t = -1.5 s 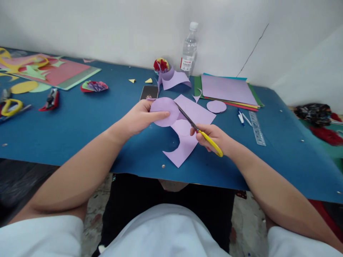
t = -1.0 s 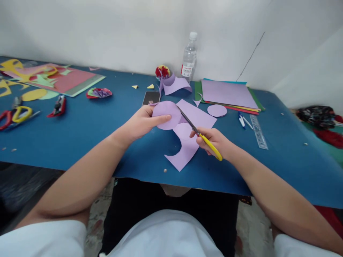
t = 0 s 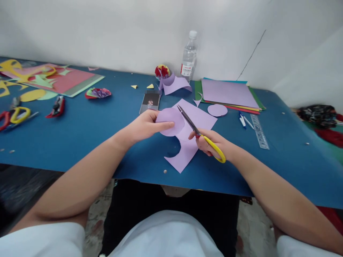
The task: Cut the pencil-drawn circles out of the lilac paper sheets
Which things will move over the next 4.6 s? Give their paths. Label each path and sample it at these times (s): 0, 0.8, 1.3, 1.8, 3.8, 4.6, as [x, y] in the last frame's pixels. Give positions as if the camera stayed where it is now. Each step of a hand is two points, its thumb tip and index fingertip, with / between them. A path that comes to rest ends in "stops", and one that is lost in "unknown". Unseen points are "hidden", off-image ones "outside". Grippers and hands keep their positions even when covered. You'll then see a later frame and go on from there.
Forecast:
yellow-handled scissors: [201, 135] [201, 135] [199, 135] [199, 136] [195, 140] [194, 142]
lilac paper circle: [170, 121] [169, 119] [170, 123] [170, 124] [170, 126] [168, 131]
left hand: [178, 127]/[175, 126] [178, 123]/[176, 122] [179, 127]/[177, 127] [179, 126]/[176, 128] [177, 140]/[177, 134] [177, 145]/[175, 143]
right hand: [194, 136]/[188, 142] [195, 137]/[189, 142] [193, 137]/[189, 143] [192, 139]/[189, 143] [185, 148]/[186, 143] [183, 152]/[189, 145]

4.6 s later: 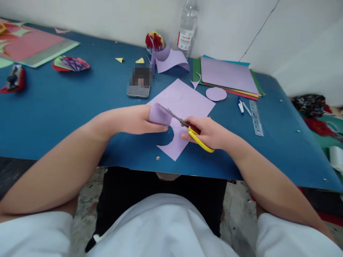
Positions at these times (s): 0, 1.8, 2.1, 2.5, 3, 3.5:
yellow-handled scissors: [188, 128] [186, 129] [186, 128] [190, 122] stops
lilac paper circle: [160, 115] hidden hidden [162, 111] [161, 107] [159, 106]

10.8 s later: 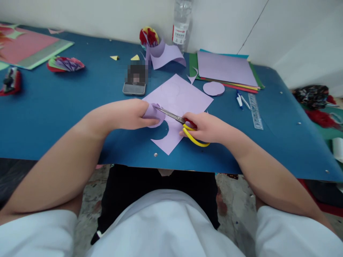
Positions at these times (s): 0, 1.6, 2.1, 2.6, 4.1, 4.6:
lilac paper circle: [154, 114] [155, 115] [155, 115] [155, 116] [154, 107] [158, 104]
right hand: [179, 134]/[182, 126] [181, 135]/[183, 126] [181, 135]/[183, 126] [180, 135]/[183, 126] [178, 130]/[184, 125] [174, 124]/[182, 126]

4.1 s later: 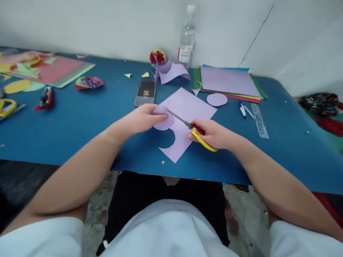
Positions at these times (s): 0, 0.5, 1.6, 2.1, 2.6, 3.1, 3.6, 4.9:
yellow-handled scissors: [192, 128] [193, 128] [194, 127] [194, 127] [194, 127] [201, 116] [201, 113] hidden
lilac paper circle: [163, 118] [166, 115] [163, 116] [163, 117] [163, 118] [177, 127] [177, 128] hidden
left hand: [171, 118]/[169, 119] [177, 118]/[172, 117] [174, 118]/[169, 117] [174, 119]/[169, 119] [174, 120]/[169, 121] [186, 127]/[182, 128] [189, 130]/[184, 130] [161, 128]/[157, 107]
right hand: [184, 139]/[190, 133] [181, 133]/[188, 135] [185, 132]/[189, 135] [183, 134]/[189, 135] [183, 134]/[190, 136] [183, 129]/[195, 119] [184, 129]/[195, 117] unknown

